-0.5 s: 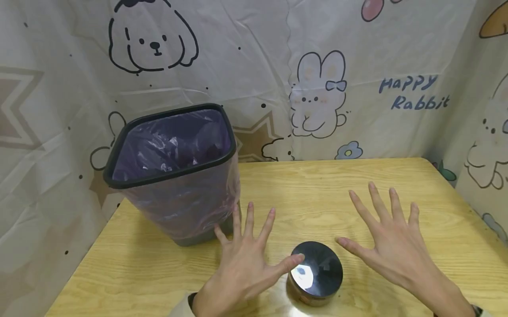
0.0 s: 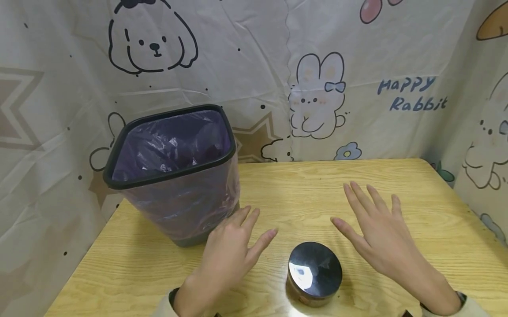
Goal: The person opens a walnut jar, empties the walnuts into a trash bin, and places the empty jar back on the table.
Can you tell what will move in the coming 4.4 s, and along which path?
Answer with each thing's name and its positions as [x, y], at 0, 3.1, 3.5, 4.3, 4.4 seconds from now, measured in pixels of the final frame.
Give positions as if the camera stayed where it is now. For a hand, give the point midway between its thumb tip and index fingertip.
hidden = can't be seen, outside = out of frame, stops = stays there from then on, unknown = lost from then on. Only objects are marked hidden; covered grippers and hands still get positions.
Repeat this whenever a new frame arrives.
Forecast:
trash bin with purple liner: [181, 176] [208, 172] [215, 169] [251, 163] [254, 163]
left hand: [266, 218] [143, 154] [154, 150] [197, 146] [201, 141]
right hand: [336, 200] [260, 135] [269, 134] [306, 129] [311, 128]

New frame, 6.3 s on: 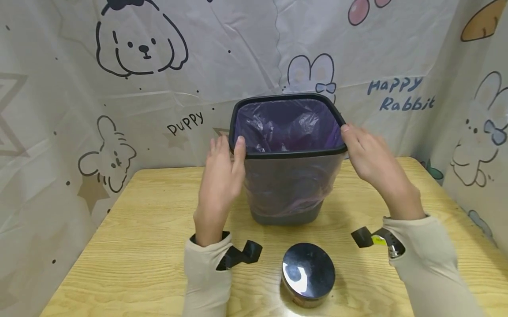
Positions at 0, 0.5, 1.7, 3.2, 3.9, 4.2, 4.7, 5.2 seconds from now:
left hand: [233, 137] [244, 166] [284, 250] [311, 273] [309, 271] [307, 267] stops
right hand: [343, 125] [351, 132] [334, 236] [305, 273] [305, 267] stops

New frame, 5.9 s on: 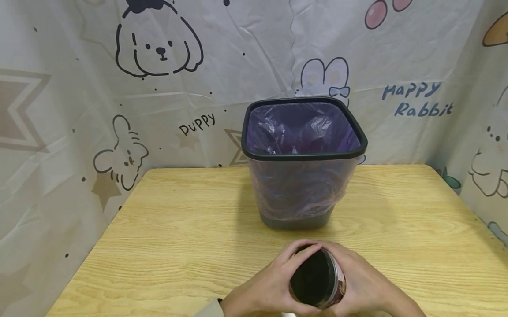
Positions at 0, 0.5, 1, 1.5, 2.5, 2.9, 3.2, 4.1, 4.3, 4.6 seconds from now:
left hand: [317, 273] [315, 272] [313, 271] [315, 272] [316, 272] [314, 266] [316, 267] [319, 283] [317, 284] [316, 279]

